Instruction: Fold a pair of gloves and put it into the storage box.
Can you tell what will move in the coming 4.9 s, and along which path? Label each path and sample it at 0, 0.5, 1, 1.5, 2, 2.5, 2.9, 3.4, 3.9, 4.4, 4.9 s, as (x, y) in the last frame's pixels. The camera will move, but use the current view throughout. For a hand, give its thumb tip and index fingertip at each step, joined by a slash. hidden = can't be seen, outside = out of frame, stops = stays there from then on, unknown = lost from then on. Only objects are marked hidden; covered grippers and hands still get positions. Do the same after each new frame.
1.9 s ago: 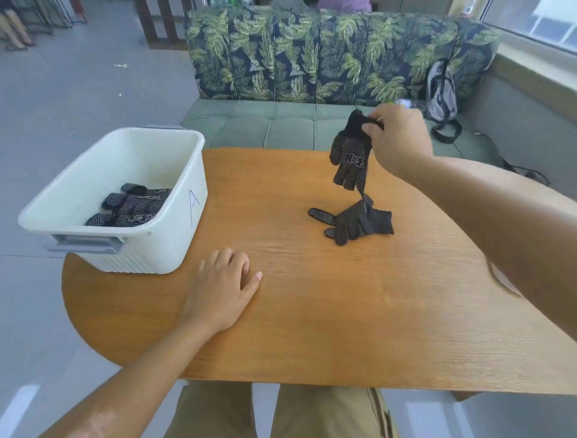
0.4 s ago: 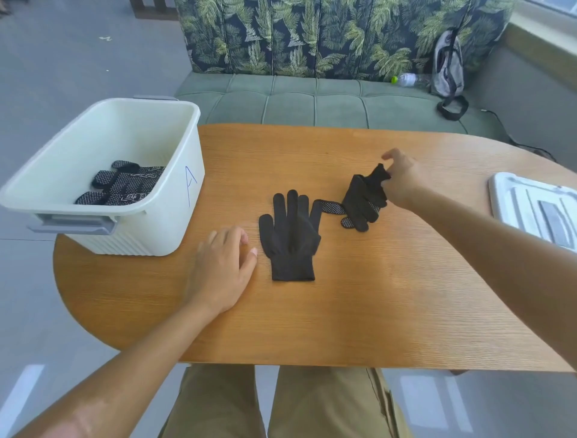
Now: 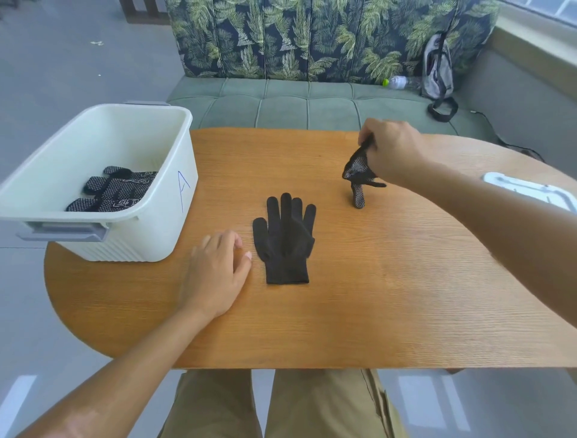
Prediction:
black dotted work glove: (360, 170) (342, 155) (295, 143) (275, 223) (279, 234) (282, 235) (283, 234) (284, 239) (291, 241) (294, 244) (296, 247)
left hand: (247, 251)/(241, 249) (248, 250)/(241, 249) (248, 250)/(240, 249) (248, 251)/(239, 250) (245, 253)/(247, 232) (289, 285)/(286, 264) (284, 279)/(287, 269) (278, 275)/(290, 264) (262, 233)/(269, 222) (262, 271)/(279, 244) (288, 276)/(285, 269)
right hand: (375, 143)/(363, 143) (350, 124)/(346, 121) (310, 113)/(302, 103) (293, 253)/(285, 252) (292, 250)/(292, 250) (314, 212)/(317, 199) (318, 203)/(316, 194) (320, 282)/(294, 254) (306, 283)/(296, 261) (314, 284)/(301, 263) (312, 276)/(312, 266)

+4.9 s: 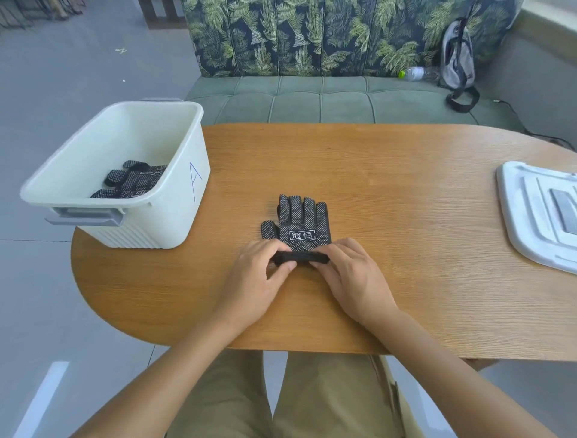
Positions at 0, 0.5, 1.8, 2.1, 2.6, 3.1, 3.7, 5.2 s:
black dotted work glove: (301, 234) (303, 232) (302, 229) (301, 228) (302, 225) (296, 243) (297, 235) (181, 130)
left hand: (293, 262)/(291, 256) (292, 246)/(287, 231) (291, 233)/(284, 223) (290, 230)/(285, 219) (292, 246)/(290, 219) (287, 254)/(286, 230) (293, 229)/(287, 220) (165, 116)/(171, 113)
right hand: (318, 263)/(318, 254) (316, 246)/(322, 226) (315, 231)/(320, 222) (313, 228)/(320, 213) (323, 242)/(318, 226) (311, 259)/(312, 235) (303, 233)/(310, 216) (181, 119)/(185, 104)

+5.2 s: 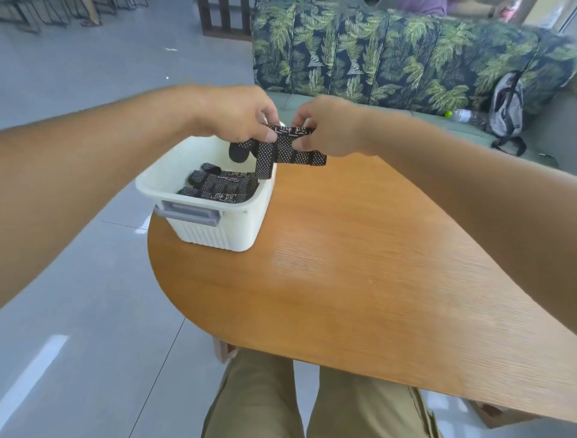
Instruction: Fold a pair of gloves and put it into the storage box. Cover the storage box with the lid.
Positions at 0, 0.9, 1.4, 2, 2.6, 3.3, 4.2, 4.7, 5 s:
black dotted work glove: (284, 149) (233, 155) (230, 170) (232, 169) hidden hidden (399, 208) stops
white plastic storage box: (216, 188) (216, 188) (216, 188) (216, 188) (216, 188) (217, 176) (370, 215) (432, 224) (436, 224)
left hand: (275, 136)/(277, 133) (222, 151)/(231, 141) (226, 165)/(230, 160) (227, 163)/(229, 153) (264, 159)/(260, 164) (265, 203)/(242, 189) (440, 243)/(422, 241) (519, 251)/(484, 257) (490, 248)/(471, 259)
right hand: (291, 141)/(291, 127) (256, 146)/(248, 146) (241, 170)/(245, 166) (243, 155)/(247, 157) (286, 160)/(279, 155) (464, 257)/(464, 250) (550, 276)/(554, 274) (576, 298)/(571, 276) outside

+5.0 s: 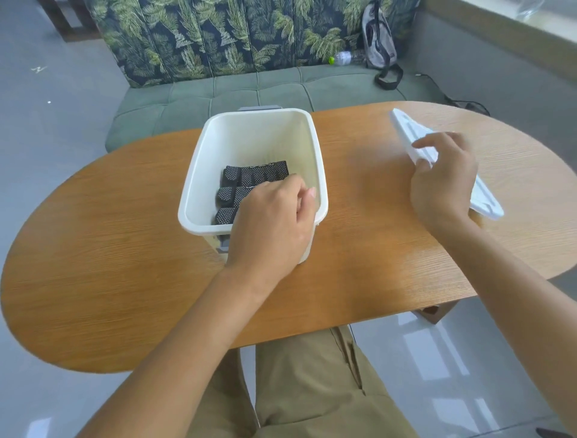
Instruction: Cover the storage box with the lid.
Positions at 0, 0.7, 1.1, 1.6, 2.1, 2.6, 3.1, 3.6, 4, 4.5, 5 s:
white plastic storage box: (255, 181) (263, 199) stops
white box lid with grey handle: (446, 163) (308, 157) (295, 148) (258, 152) (252, 162) (261, 167) (264, 170) (267, 167) (269, 168) (267, 171) (263, 176)
left hand: (308, 187)/(301, 202) (264, 181)/(266, 193) (195, 169)/(216, 161) (196, 173)/(200, 148) (220, 191)/(228, 176) (229, 210)/(236, 190) (257, 250)/(240, 189) (243, 250)/(233, 187) (246, 248)/(235, 185) (241, 227)/(239, 184) (246, 158)/(231, 168)
right hand: (429, 162)/(415, 145) (324, 137)/(309, 131) (243, 180)/(231, 173) (219, 137)/(205, 142) (232, 151)/(239, 137) (244, 101)/(257, 108) (255, 106)/(257, 107) (243, 91)/(273, 101) (251, 103)/(267, 118) (251, 102)/(265, 118) (252, 99)/(263, 106)

